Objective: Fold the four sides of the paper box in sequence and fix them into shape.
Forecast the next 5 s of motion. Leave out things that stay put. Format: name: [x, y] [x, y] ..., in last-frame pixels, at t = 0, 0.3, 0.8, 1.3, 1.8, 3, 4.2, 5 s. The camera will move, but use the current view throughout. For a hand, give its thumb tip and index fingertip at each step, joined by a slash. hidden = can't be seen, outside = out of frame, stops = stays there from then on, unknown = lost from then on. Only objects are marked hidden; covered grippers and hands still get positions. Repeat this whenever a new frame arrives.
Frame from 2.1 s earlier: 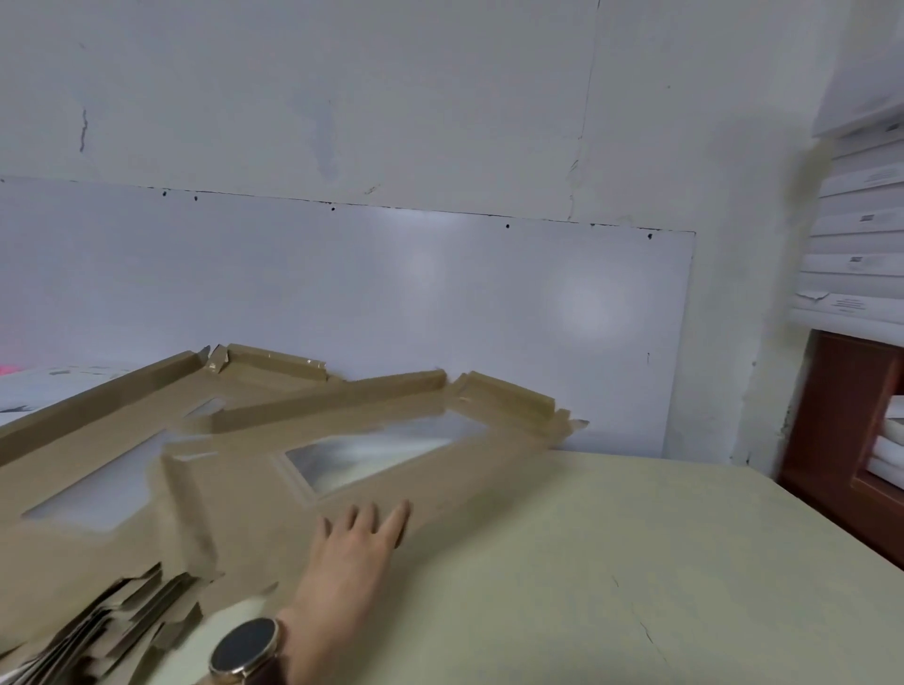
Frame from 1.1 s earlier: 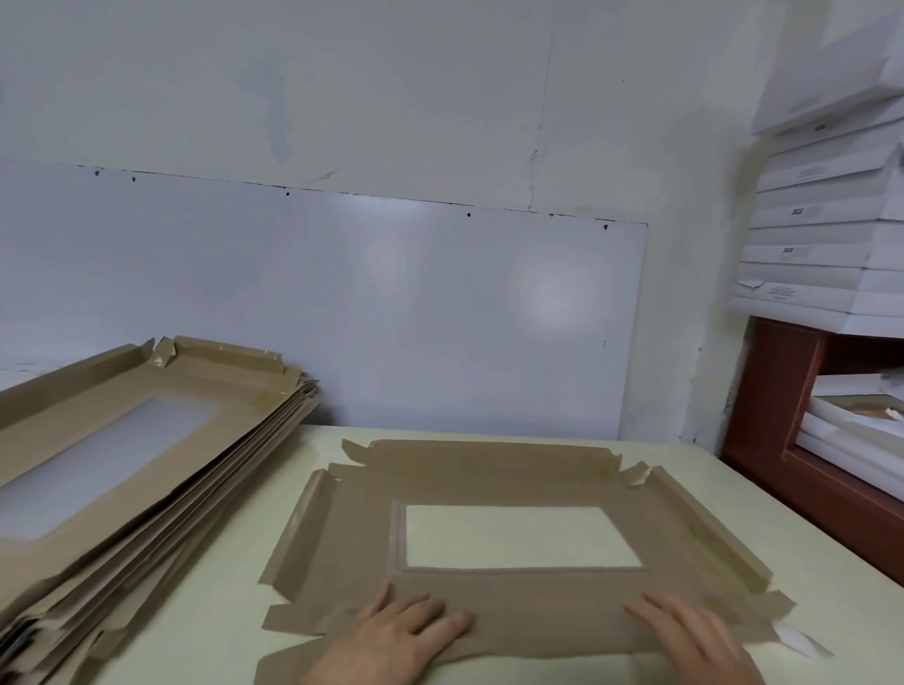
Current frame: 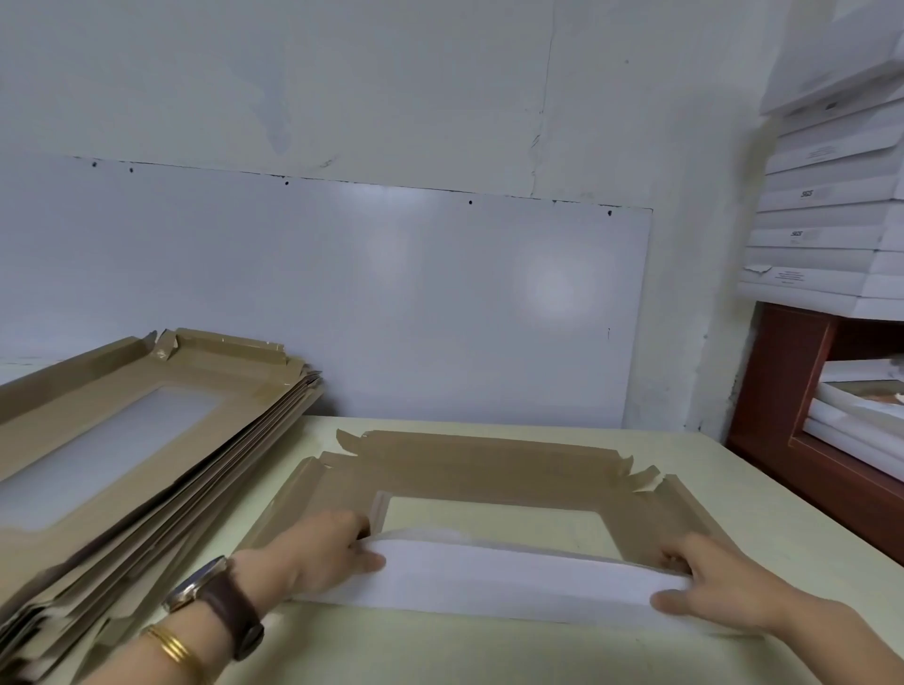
left hand: [382, 551]/[369, 549] [384, 548]/[363, 530] [438, 581]/[445, 536] [450, 571]/[445, 528] [398, 555]/[374, 513] [377, 547]/[369, 525] [366, 561]/[360, 553] [467, 607]/[465, 552]
right hand: [656, 600]/[684, 586] [631, 578]/[639, 560] [542, 576]/[539, 553] [474, 588]/[484, 540] [617, 583]/[636, 544] [628, 575]/[637, 553] [626, 583]/[660, 606] [459, 607]/[471, 549]

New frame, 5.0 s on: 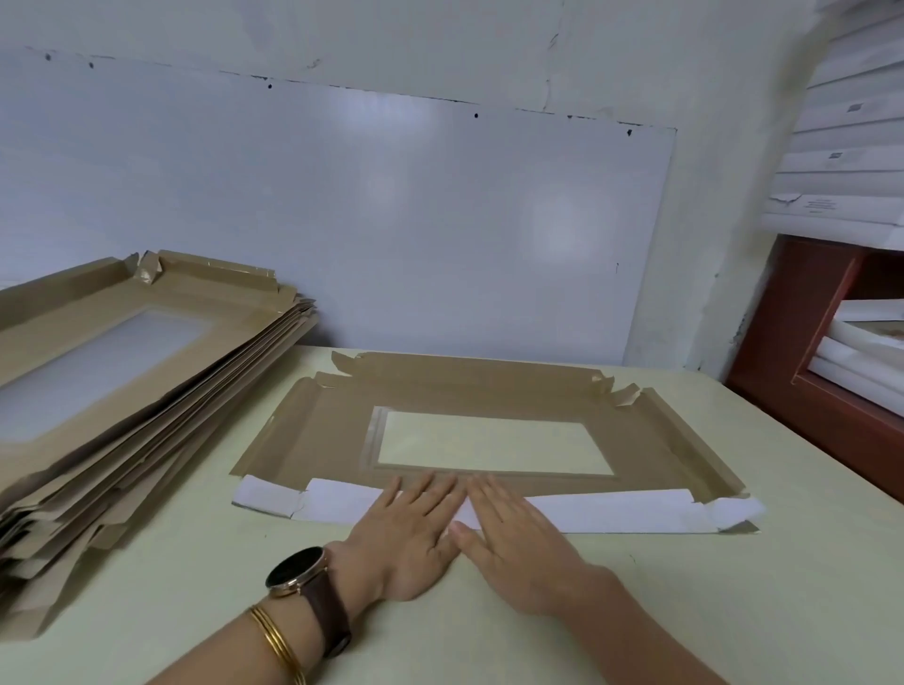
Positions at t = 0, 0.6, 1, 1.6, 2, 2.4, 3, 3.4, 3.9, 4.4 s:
left hand: [463, 522]/[463, 472] [396, 487]/[378, 446] [384, 479]/[370, 441] [379, 482]/[376, 464] [377, 475]/[367, 473] [372, 488]/[364, 480] [365, 488]/[368, 486] [365, 484]/[377, 472] [385, 534]/[415, 506] [438, 518]/[454, 483]
right hand: [456, 521]/[468, 470] [628, 515]/[641, 478] [647, 517]/[657, 478] [646, 513]/[651, 505] [645, 515]/[662, 519] [644, 525]/[678, 523] [644, 516]/[670, 526] [635, 508]/[627, 505] [619, 543]/[615, 506] [567, 534]/[557, 498]

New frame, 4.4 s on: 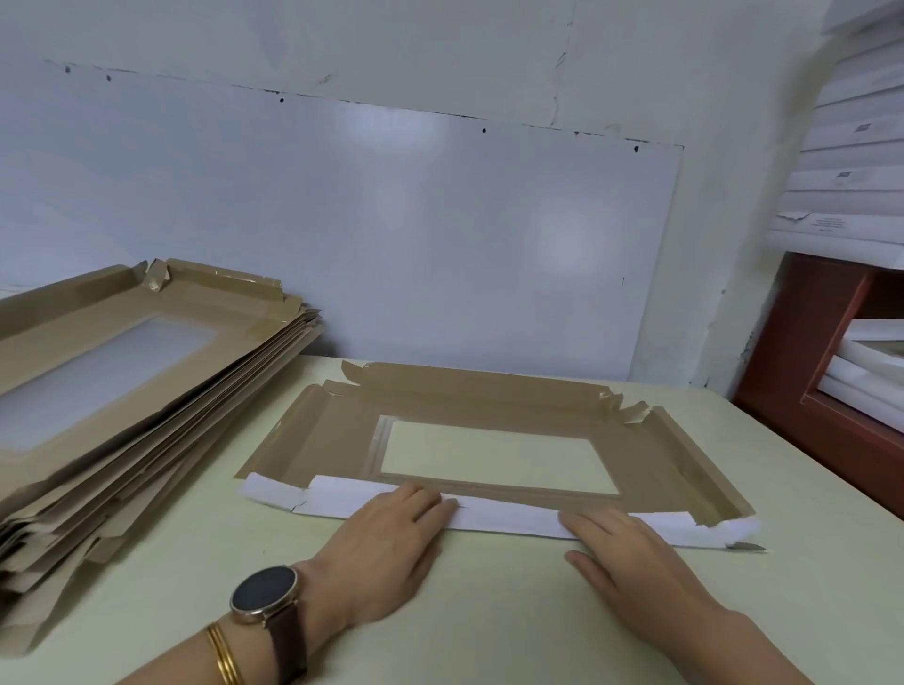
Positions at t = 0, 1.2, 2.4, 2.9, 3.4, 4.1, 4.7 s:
left hand: [440, 537]/[456, 500] [384, 478]/[360, 499] [352, 480]/[372, 462] [469, 518]/[476, 467] [440, 491]/[427, 456] [344, 473]/[325, 443] [427, 483]/[413, 463]
right hand: [572, 556]/[561, 518] [644, 519]/[665, 546] [629, 512]/[627, 498] [452, 505]/[461, 463] [484, 514]/[492, 473] [633, 517]/[639, 483] [620, 514]/[628, 497]

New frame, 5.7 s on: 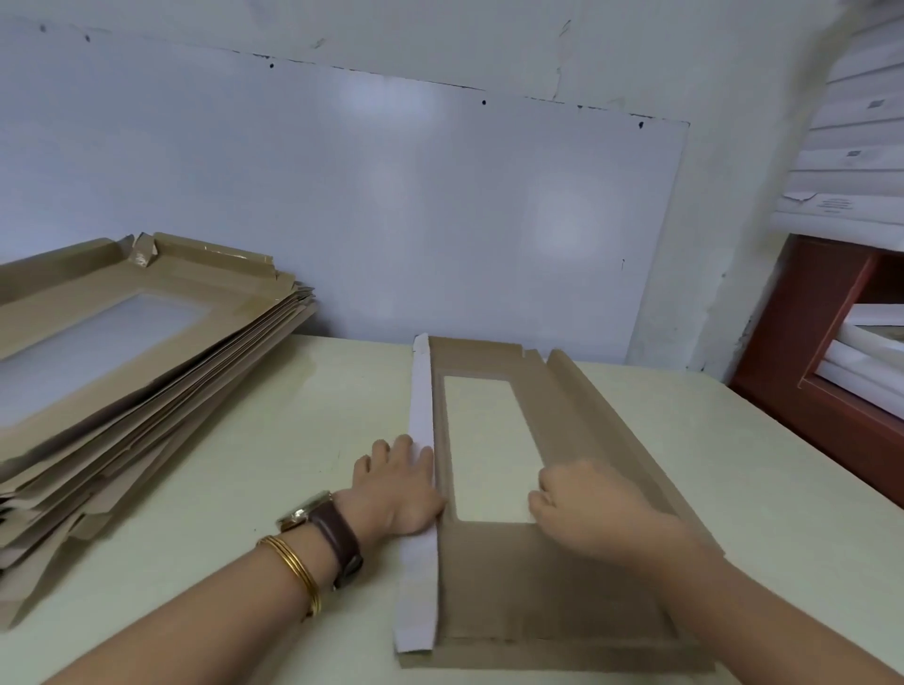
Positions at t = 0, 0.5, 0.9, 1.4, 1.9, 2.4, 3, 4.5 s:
brown and white windowed paper box: [489, 445] [484, 479] [487, 477] [503, 452] [487, 449] [492, 451] [491, 442] [485, 444]
left hand: [435, 492]/[425, 467] [383, 452]/[421, 431] [386, 442]/[412, 404] [505, 628]/[485, 538] [443, 502]/[445, 504] [407, 502]/[420, 476] [404, 458]/[400, 430] [430, 474]/[431, 438]
right hand: [534, 486]/[559, 509] [592, 468]/[562, 452] [563, 477]/[560, 458] [549, 475]/[559, 481] [553, 500]/[565, 516] [627, 519]/[640, 507] [601, 487]/[596, 462] [453, 511]/[465, 461]

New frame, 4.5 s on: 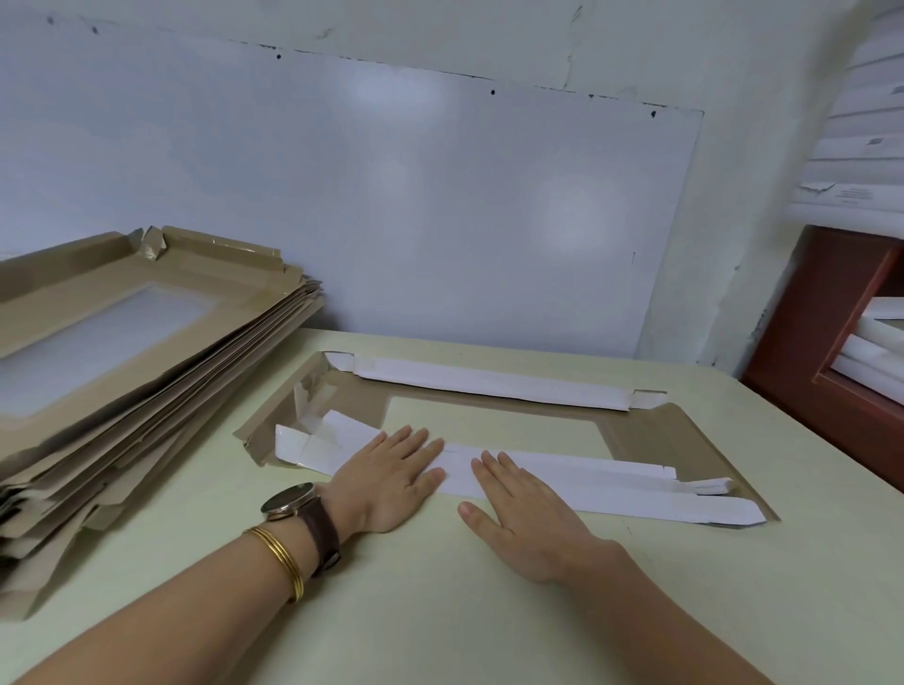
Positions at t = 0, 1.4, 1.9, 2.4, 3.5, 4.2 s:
left hand: [440, 468]/[440, 432] [373, 440]/[380, 394] [399, 467]/[401, 428] [356, 459]/[347, 419] [403, 446]/[377, 440] [387, 476]/[411, 439]
right hand: [463, 504]/[475, 455] [466, 507]/[479, 457] [551, 495]/[556, 457] [629, 497]/[633, 465] [629, 491]/[651, 484] [617, 495]/[610, 482]

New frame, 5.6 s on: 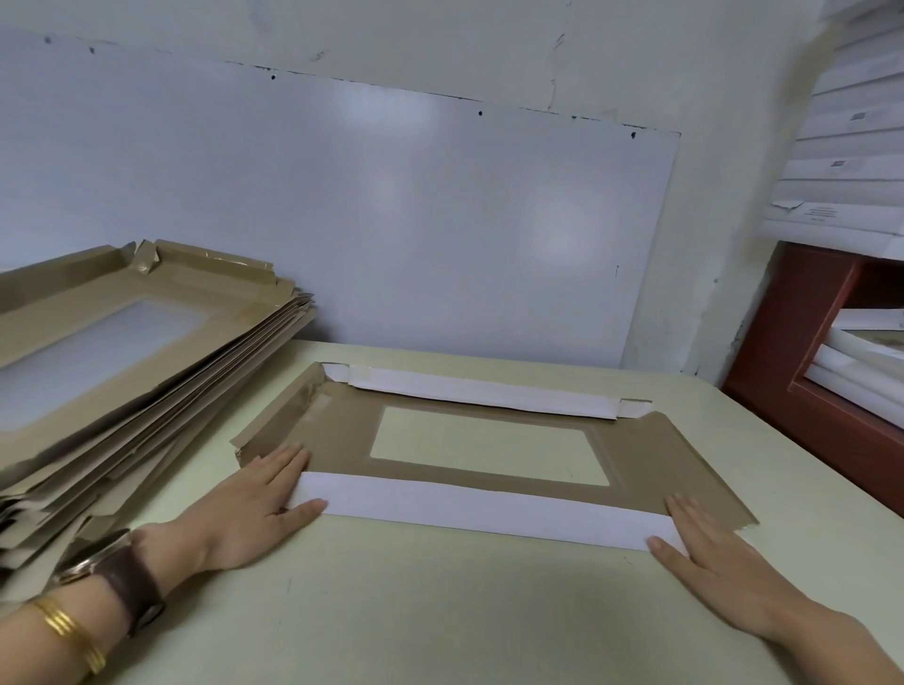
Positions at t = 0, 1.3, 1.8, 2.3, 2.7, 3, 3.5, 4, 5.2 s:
left hand: [321, 497]/[310, 442] [439, 517]/[436, 501] [428, 475]/[397, 488] [382, 466]/[355, 477] [334, 463]/[299, 465] [320, 458]/[316, 454] [329, 453]/[302, 453] [482, 499]/[490, 464] [404, 470]/[391, 437]
right hand: [652, 537]/[670, 491] [546, 521]/[534, 512] [545, 487]/[550, 504] [569, 489]/[603, 515] [598, 491]/[636, 522] [614, 486]/[651, 515] [610, 494]/[648, 507] [589, 495]/[566, 444] [495, 503]/[503, 462]

